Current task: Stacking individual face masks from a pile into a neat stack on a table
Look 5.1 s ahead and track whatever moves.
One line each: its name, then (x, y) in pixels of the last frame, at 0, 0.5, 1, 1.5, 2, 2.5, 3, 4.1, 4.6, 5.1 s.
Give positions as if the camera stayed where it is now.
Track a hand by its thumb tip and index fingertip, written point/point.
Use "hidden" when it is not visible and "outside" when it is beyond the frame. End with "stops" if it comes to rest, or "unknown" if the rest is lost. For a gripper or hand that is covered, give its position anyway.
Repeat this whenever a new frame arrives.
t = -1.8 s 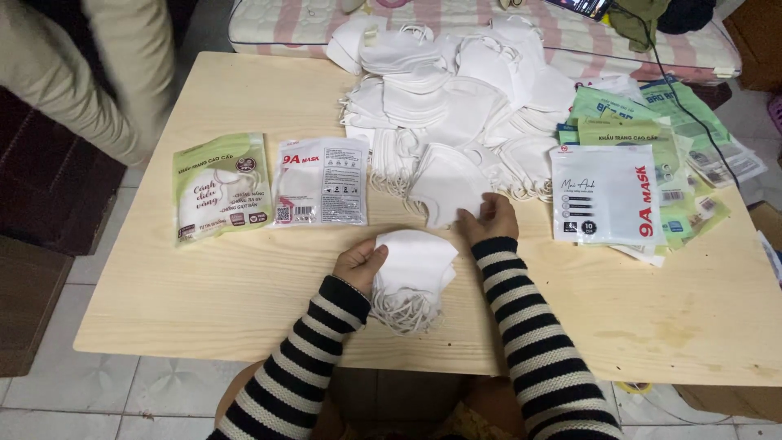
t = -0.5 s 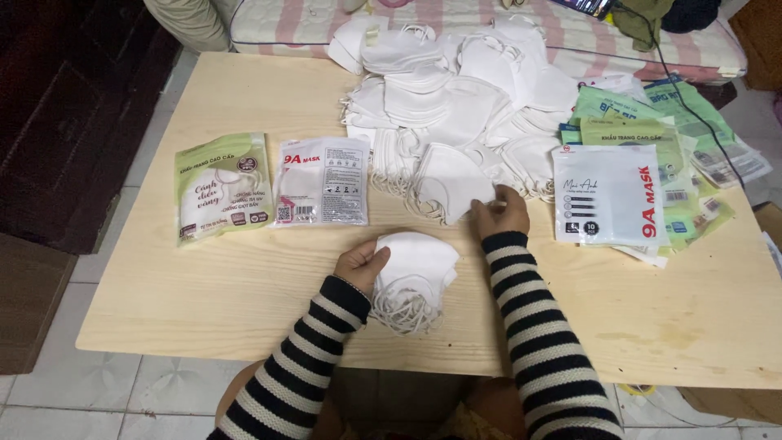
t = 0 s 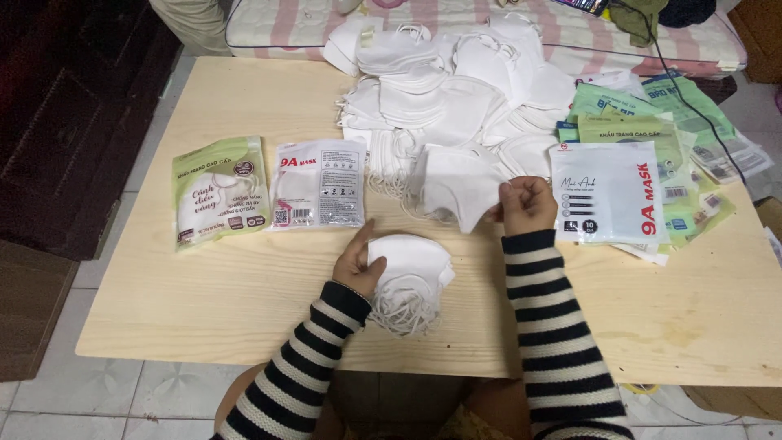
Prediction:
stack of white face masks: (409, 277) (404, 288) (402, 283) (403, 280) (403, 273) (406, 277) (403, 281) (401, 288) (396, 309) (372, 314)
white face mask: (464, 186) (423, 248) (434, 252) (416, 251) (406, 247) (413, 268) hidden hidden hidden hidden
white face mask: hidden (449, 177) (449, 177) (449, 177) (449, 177) (447, 181) (419, 243) (421, 267) hidden hidden
bunch of white face masks: hidden hidden hidden hidden hidden hidden hidden (460, 188) (419, 254) (365, 227)
left hand: (382, 254)/(371, 221) (376, 234)/(385, 235) (380, 243)/(383, 241) (375, 240)/(385, 233) (370, 234)/(377, 224) (380, 245)/(388, 243) (369, 238)/(380, 240) (398, 259)/(401, 249) (392, 243)/(387, 236) (340, 222)/(345, 218)
right hand: (502, 185)/(508, 185) (454, 237)/(455, 226) (474, 233)/(470, 215) (452, 230)/(450, 218) (467, 211)/(471, 202) (479, 191)/(489, 190) (458, 224)/(462, 217) (495, 188)/(498, 183) (454, 234)/(460, 224) (420, 298)/(426, 255)

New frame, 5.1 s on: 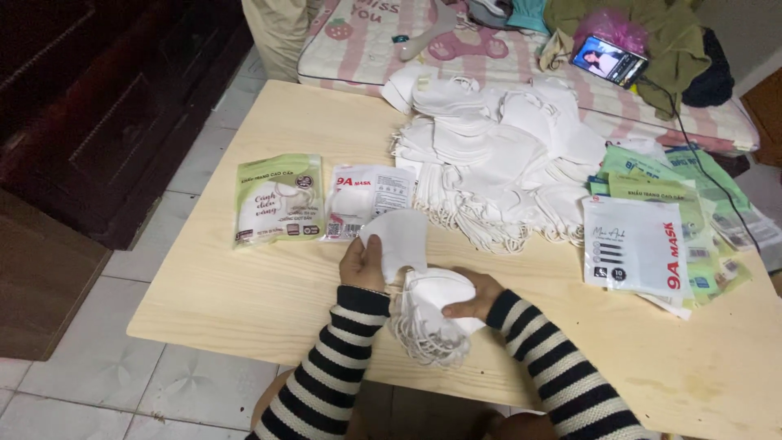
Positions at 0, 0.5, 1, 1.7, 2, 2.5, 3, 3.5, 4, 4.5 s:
stack of white face masks: (436, 312) (467, 228) (462, 219) stops
bunch of white face masks: (396, 241) (422, 263) (429, 281) (415, 269) (421, 277) (423, 282) (407, 272) (424, 290) (422, 285) (427, 291)
white face mask: hidden hidden (489, 238) (444, 270) (428, 273) (426, 278) hidden hidden hidden hidden
white face mask: hidden hidden hidden hidden (476, 221) (471, 224) (480, 248) (436, 286) (429, 280) (430, 288)
left hand: (373, 234)/(378, 231) (402, 247)/(408, 255) (414, 262)/(420, 269) (391, 245)/(401, 245) (398, 250)/(408, 251) (400, 255)/(407, 256) (387, 246)/(391, 242) (399, 250)/(407, 250) (402, 253)/(410, 256) (406, 258)/(414, 257)
right hand: (441, 313)/(447, 273) (490, 248)/(512, 211) (496, 257)/(511, 241) (457, 255)/(463, 247) (443, 258)/(448, 258) (474, 240)/(499, 217) (501, 231)/(511, 222) (446, 260)/(453, 252) (449, 252)/(452, 247) (437, 263)/(441, 256)

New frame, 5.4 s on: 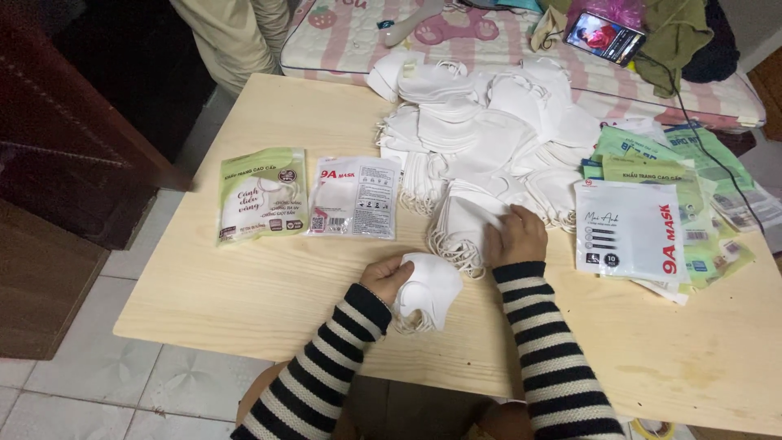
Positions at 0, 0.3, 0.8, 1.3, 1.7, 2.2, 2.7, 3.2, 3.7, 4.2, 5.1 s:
white face mask: (474, 222) (474, 243) (431, 276) (435, 281) hidden hidden hidden hidden hidden hidden hidden
white face mask: hidden hidden (482, 218) (476, 223) (477, 233) (430, 271) (435, 280) hidden hidden hidden hidden
white face mask: hidden hidden hidden hidden hidden (481, 216) (473, 221) (479, 226) (430, 272) (433, 277) hidden
white face mask: hidden hidden hidden hidden hidden hidden hidden hidden (481, 216) (474, 221) (431, 271)
right hand: (489, 225)/(504, 220) (486, 234)/(499, 227) (438, 264)/(447, 254) (490, 233)/(514, 208) (507, 221)/(517, 218) (448, 257)/(456, 254) (482, 237)/(509, 209) (508, 217)/(516, 215) (450, 255)/(457, 253) (493, 237)/(513, 218) (454, 263)/(461, 257)

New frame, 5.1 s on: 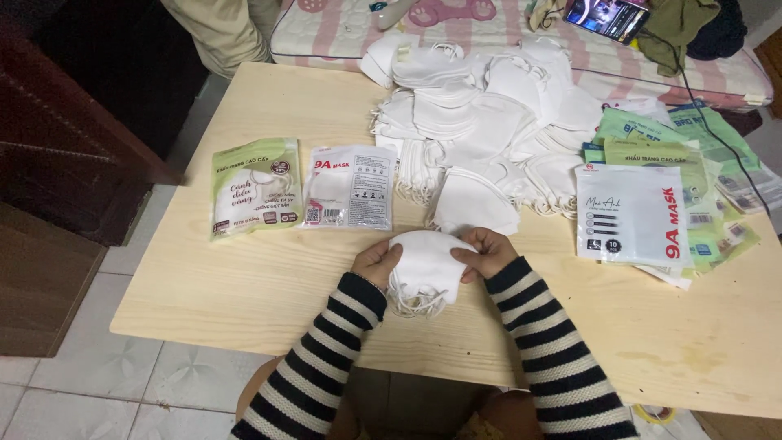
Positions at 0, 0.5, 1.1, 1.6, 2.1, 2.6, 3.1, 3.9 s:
white face mask: (478, 204) (468, 210) (466, 211) (468, 213) (432, 270) (431, 274) hidden hidden
white face mask: hidden hidden hidden hidden (478, 209) (472, 218) (453, 241) (427, 263)
right hand: (452, 253)/(459, 247) (483, 228)/(505, 205) (485, 226)/(495, 213) (499, 206)/(503, 201) (455, 243)/(457, 240) (488, 223)/(500, 217) (466, 239)/(468, 235) (441, 253)/(446, 249)

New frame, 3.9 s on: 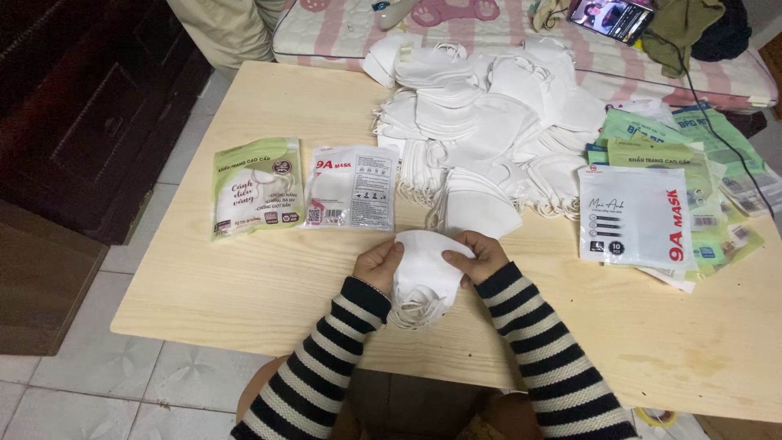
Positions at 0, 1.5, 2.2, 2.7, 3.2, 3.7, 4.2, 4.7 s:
white face mask: (481, 210) (475, 219) (429, 272) (432, 273) hidden hidden hidden hidden
white face mask: hidden hidden (479, 206) (473, 214) (462, 245) (432, 270) (437, 277) hidden
white face mask: hidden hidden hidden hidden hidden (481, 206) (475, 214) (468, 236)
right hand: (443, 254)/(447, 250) (500, 212)/(511, 209) (452, 240)/(460, 237) (487, 229)/(502, 209) (481, 229)/(487, 224) (452, 241)/(459, 242) (489, 231)/(507, 213) (488, 230)/(496, 221)

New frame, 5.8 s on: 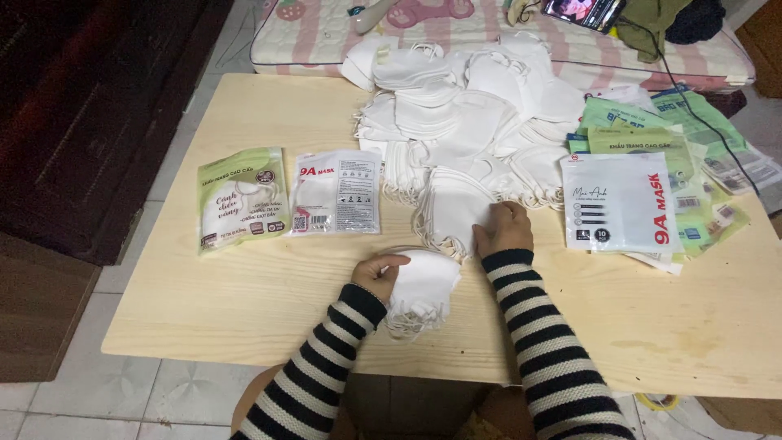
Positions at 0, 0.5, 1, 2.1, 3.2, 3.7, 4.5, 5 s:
white face mask: (459, 211) (462, 216) (423, 278) hidden hidden hidden hidden hidden
white face mask: hidden hidden (463, 204) (453, 229) (425, 270) hidden hidden hidden
white face mask: hidden hidden hidden hidden (456, 208) (461, 212) (425, 275) (426, 277)
left hand: (394, 263)/(407, 257) (398, 266)/(407, 257) (398, 256)/(401, 265) (388, 246)/(397, 244) (397, 247)/(404, 247) (396, 250)/(405, 256) (397, 253)/(400, 249) (398, 254)/(401, 249)
right hand: (478, 229)/(493, 208) (488, 210)/(499, 208) (438, 247)/(444, 238) (488, 212)/(495, 208) (473, 232)/(490, 204) (501, 203)/(507, 204) (460, 226)/(473, 216) (479, 225)/(485, 217)

